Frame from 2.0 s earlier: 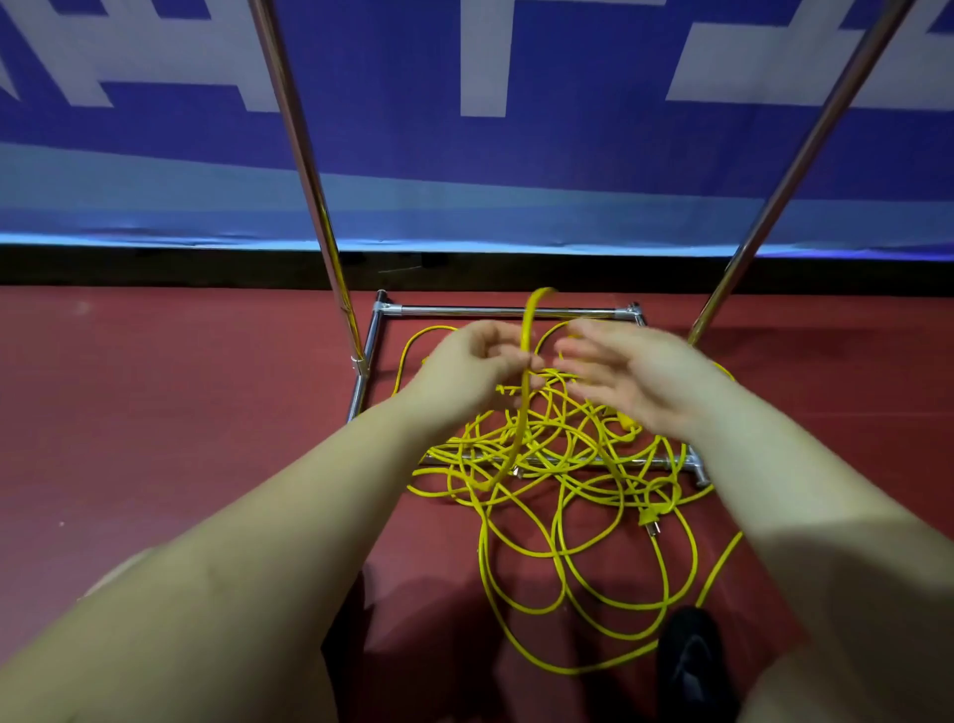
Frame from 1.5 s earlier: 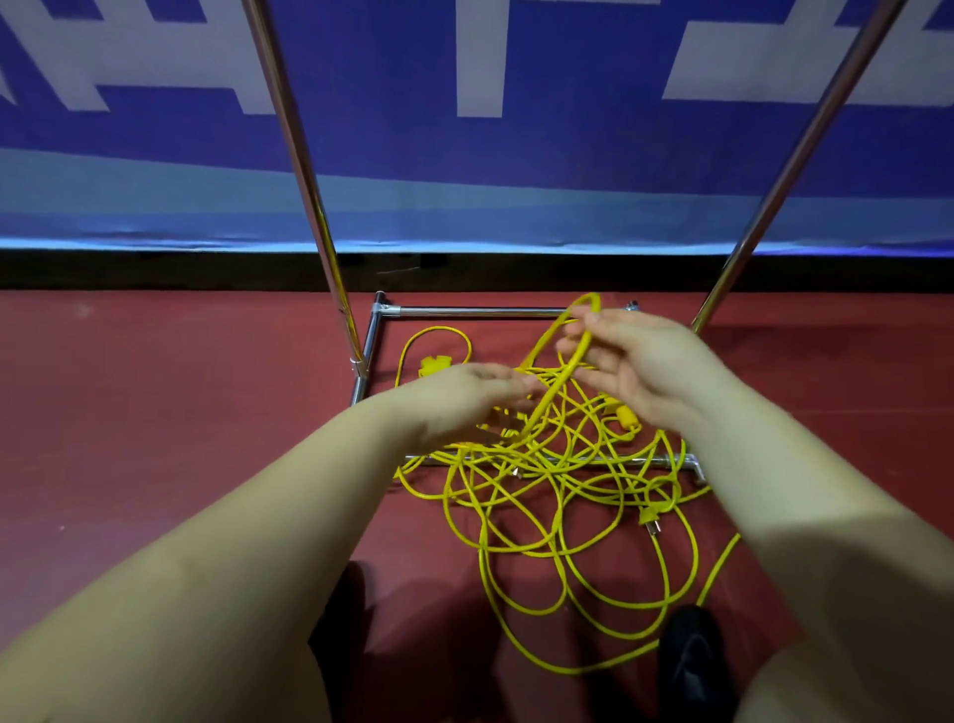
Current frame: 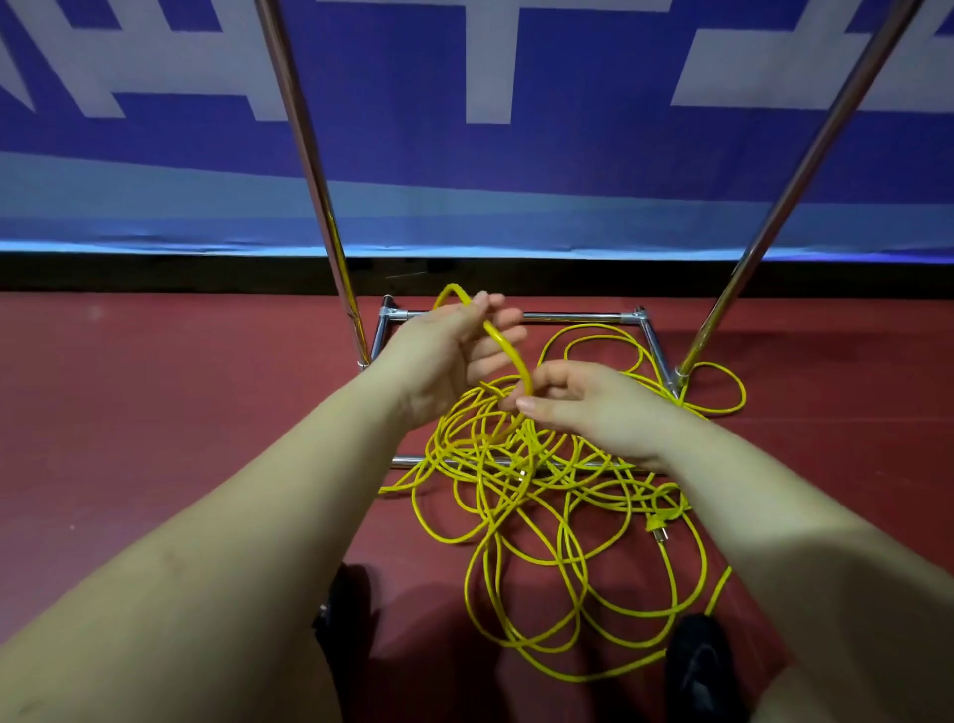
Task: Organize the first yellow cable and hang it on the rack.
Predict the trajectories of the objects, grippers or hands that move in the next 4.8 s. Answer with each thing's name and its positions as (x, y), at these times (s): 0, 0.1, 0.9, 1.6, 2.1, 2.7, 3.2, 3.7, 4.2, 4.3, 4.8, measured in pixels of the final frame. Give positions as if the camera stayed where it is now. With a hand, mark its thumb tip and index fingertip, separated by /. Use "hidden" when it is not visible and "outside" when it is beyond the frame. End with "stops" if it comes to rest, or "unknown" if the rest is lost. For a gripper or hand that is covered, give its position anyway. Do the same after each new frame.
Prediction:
yellow extension cable with multi-socket head: (522, 425) (524, 426) (533, 424) (530, 426) (539, 415) (525, 427) (535, 423) (533, 438) (535, 420) (536, 420) (536, 437)
left hand: (489, 294)/(509, 299) (485, 290)/(506, 295) (482, 313)/(495, 303) (529, 341)/(542, 342) (549, 403)/(550, 398) (499, 313)/(512, 308) (536, 407)/(540, 424) (529, 367)/(530, 370) (541, 360)/(561, 364) (555, 395)/(575, 403) (521, 348)/(535, 337)
right hand: (509, 402)/(504, 400) (515, 381)/(514, 388) (507, 424)/(493, 412) (565, 328)/(556, 323) (627, 291)/(626, 283) (515, 395)/(517, 382) (646, 272)/(640, 276) (590, 321)/(580, 320) (583, 313)/(572, 309) (629, 287)/(622, 281) (547, 366)/(530, 376)

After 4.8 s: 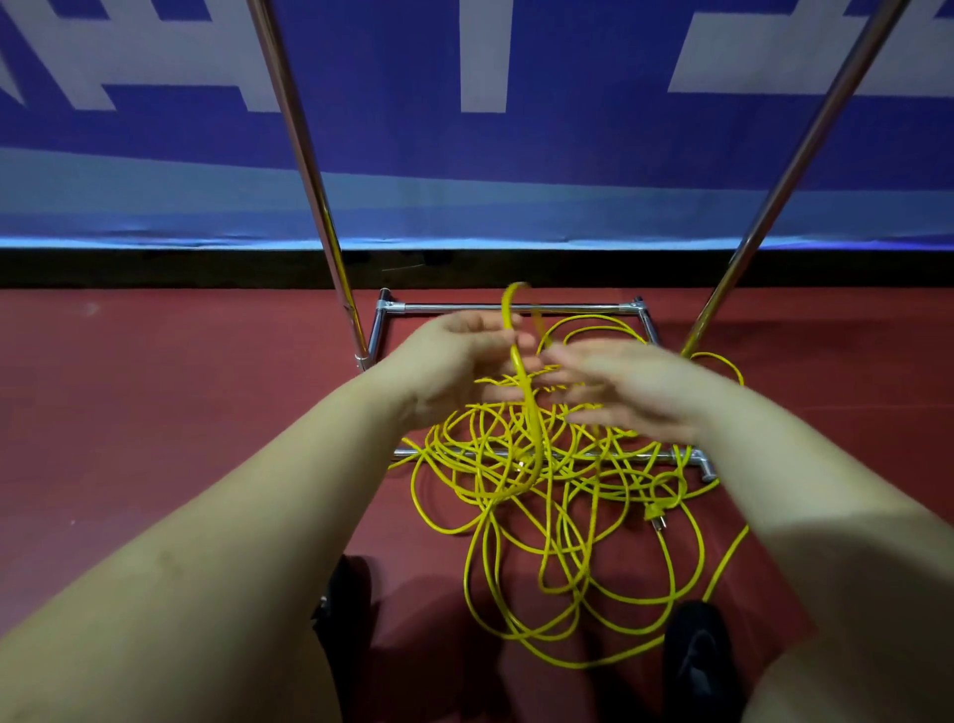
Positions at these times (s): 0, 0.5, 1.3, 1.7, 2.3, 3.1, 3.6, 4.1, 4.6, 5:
yellow extension cable with multi-socket head: (532, 425) (538, 422) (520, 413) (524, 424) (523, 409) (522, 400) (510, 418) (531, 407) (550, 407) (548, 406)
left hand: (517, 337)/(530, 325) (549, 383)/(571, 379) (519, 344)/(538, 339) (517, 331)/(541, 333) (528, 351)/(549, 351) (517, 332)/(530, 336) (497, 300)/(509, 301) (534, 375)/(540, 372) (562, 380)/(547, 384) (553, 342)/(536, 375)
right hand: (543, 354)/(526, 365) (589, 290)/(586, 284) (551, 327)/(544, 320) (548, 334)/(537, 320) (598, 293)/(597, 294) (566, 305)/(557, 300) (492, 405)/(486, 380) (568, 304)/(553, 305) (581, 302)/(575, 306) (581, 309)/(576, 319)

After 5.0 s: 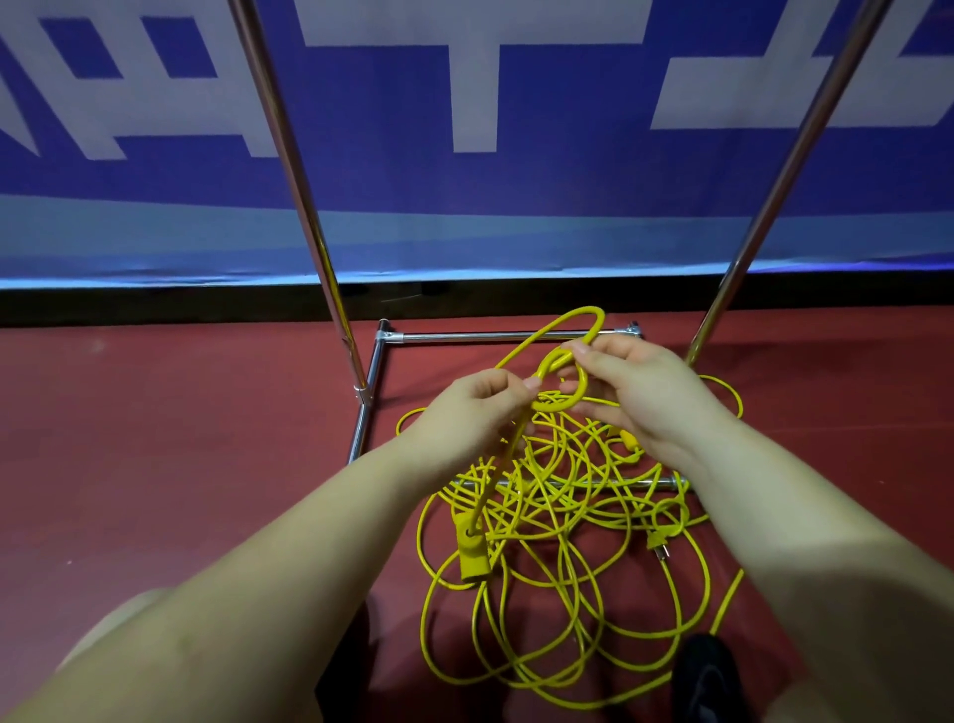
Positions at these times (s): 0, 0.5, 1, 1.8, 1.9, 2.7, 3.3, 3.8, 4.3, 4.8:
yellow extension cable with multi-socket head: (537, 440) (534, 457) (526, 440) (525, 443) (530, 438) (533, 456) (534, 444) (534, 436) (525, 445) (518, 435)
left hand: (540, 377)/(524, 410) (531, 390)/(522, 414) (509, 352)/(506, 394) (499, 369)/(508, 397) (503, 367)/(514, 396) (528, 384)/(529, 402) (478, 348)/(489, 383) (500, 358)/(523, 396) (499, 371)/(494, 403) (463, 371)/(477, 385)
right hand: (566, 344)/(562, 353) (541, 391)/(541, 377) (550, 341)/(555, 336) (565, 332)/(546, 337) (594, 304)/(569, 307) (532, 407)/(533, 395) (585, 322)/(579, 326) (604, 303)/(606, 305) (537, 400)/(571, 400) (538, 375)/(551, 380)

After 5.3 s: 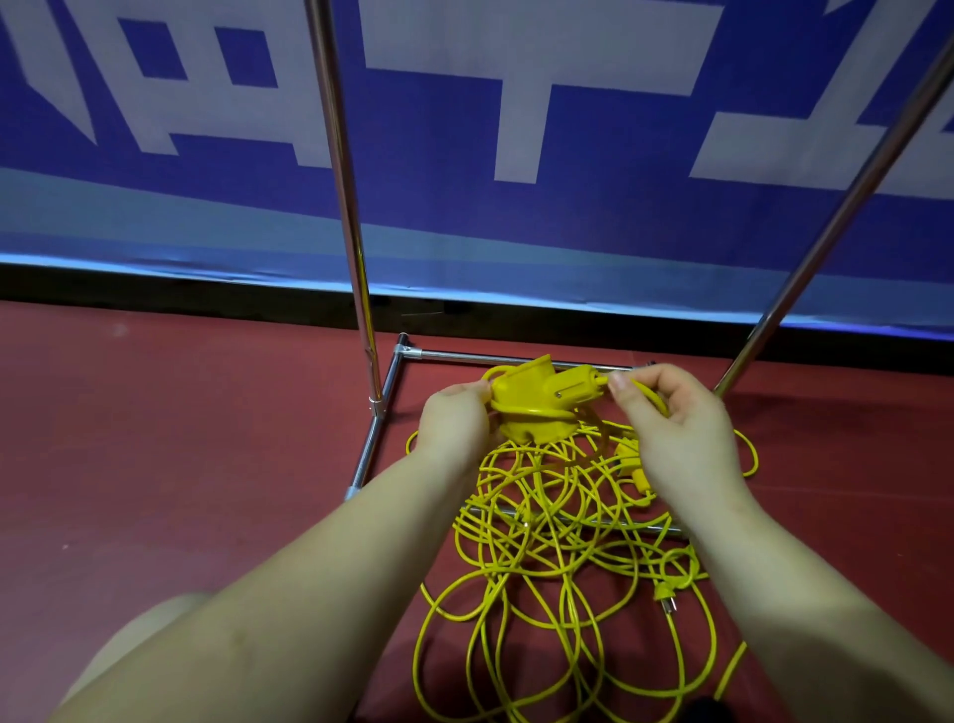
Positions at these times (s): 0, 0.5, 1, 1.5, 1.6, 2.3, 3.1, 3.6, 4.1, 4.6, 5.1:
yellow extension cable with multi-socket head: (549, 456) (545, 448) (549, 442) (577, 447) (576, 450) (584, 478) (573, 484) (547, 479) (555, 475) (558, 487) (539, 470)
left hand: (490, 395)/(511, 389) (480, 392)/(496, 383) (475, 365)/(491, 350) (519, 436)/(537, 435) (524, 441)/(540, 441) (479, 417)/(496, 418) (559, 413)/(551, 356) (492, 356)/(487, 372) (494, 367)/(482, 408) (507, 384)/(508, 418) (468, 368)/(475, 399)
right hand: (608, 372)/(609, 391) (619, 361)/(613, 376) (623, 364)/(607, 372) (658, 356)/(635, 363) (652, 361)/(630, 366) (682, 363)/(678, 375) (609, 394)/(604, 396) (573, 457)/(591, 490) (638, 406)/(638, 418) (589, 424)/(585, 431) (623, 464)/(632, 466)

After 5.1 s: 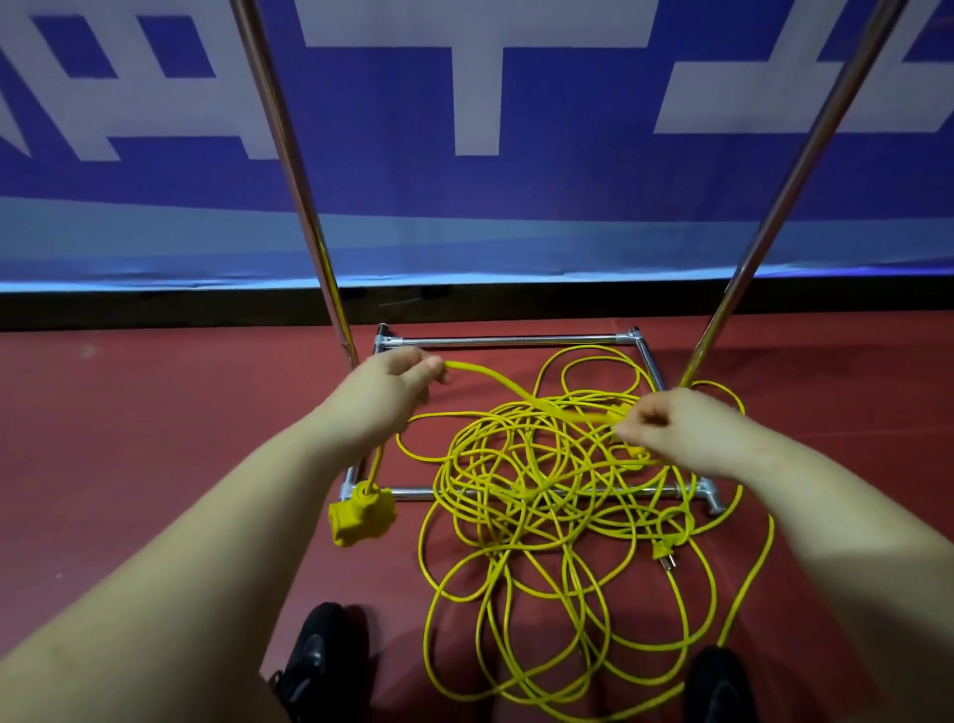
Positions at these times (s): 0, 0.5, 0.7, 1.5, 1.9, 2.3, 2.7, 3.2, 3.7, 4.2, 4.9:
yellow extension cable with multi-socket head: (522, 447) (531, 458) (537, 447) (549, 451) (546, 452) (513, 459) (514, 461) (517, 460) (549, 479) (568, 492) (561, 489)
left hand: (439, 352)/(449, 382) (518, 374)/(525, 402) (522, 454)/(503, 475) (562, 423)/(573, 438) (558, 397)/(577, 429) (479, 343)/(500, 363) (486, 346)/(515, 364) (417, 339)/(436, 366) (546, 399)/(548, 425) (562, 405)/(576, 435) (537, 361)/(514, 436)
right hand: (606, 431)/(615, 433) (566, 329)/(563, 355) (639, 267)/(623, 292) (619, 307)/(602, 323) (631, 306)/(604, 325) (524, 409)/(523, 441) (509, 432)/(498, 434) (580, 378)/(593, 394) (557, 370)/(585, 399) (568, 385)/(591, 393) (584, 385)/(592, 426)

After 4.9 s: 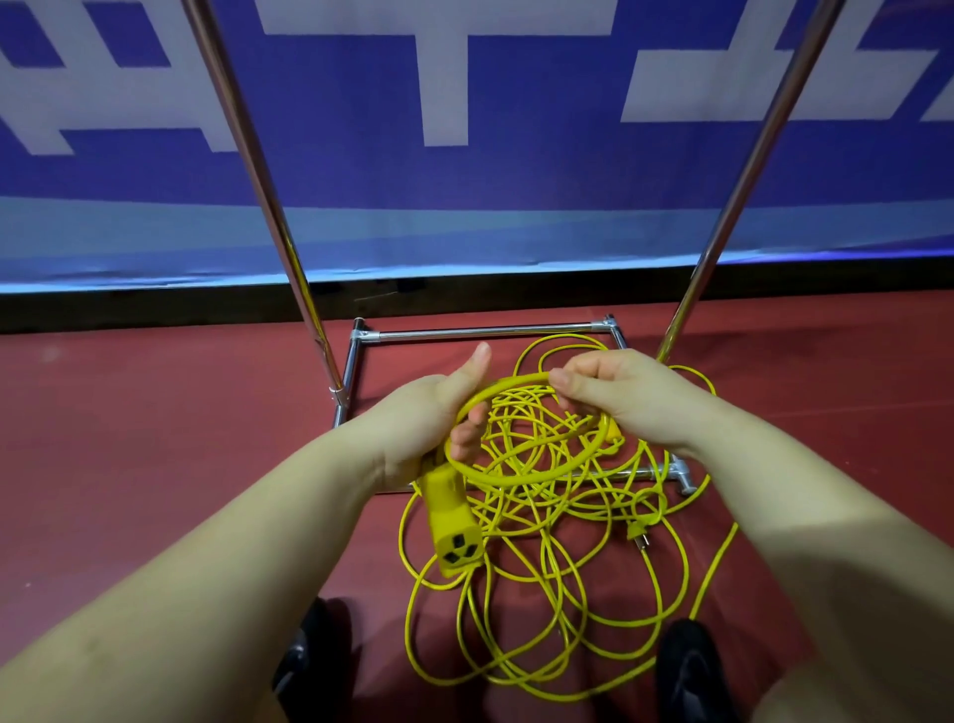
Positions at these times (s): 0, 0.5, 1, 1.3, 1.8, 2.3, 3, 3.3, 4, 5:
yellow extension cable with multi-socket head: (522, 471) (505, 477) (486, 445) (504, 461) (518, 474) (518, 475) (514, 473) (518, 479) (495, 452) (475, 453)
left hand: (495, 346)/(475, 421) (493, 366)/(496, 403) (399, 326)/(419, 361) (439, 372)/(469, 412) (474, 391)/(504, 431) (498, 374)/(506, 407) (471, 382)/(485, 427) (514, 400)/(540, 441) (378, 311)/(397, 329) (459, 355)/(478, 365)
right hand: (542, 369)/(552, 409) (528, 370)/(541, 411) (567, 375)/(572, 371) (615, 313)/(616, 327) (573, 345)/(577, 374) (518, 390)/(552, 401) (578, 361)/(587, 363) (551, 373)/(569, 375) (566, 420)/(570, 413) (462, 405)/(501, 409)

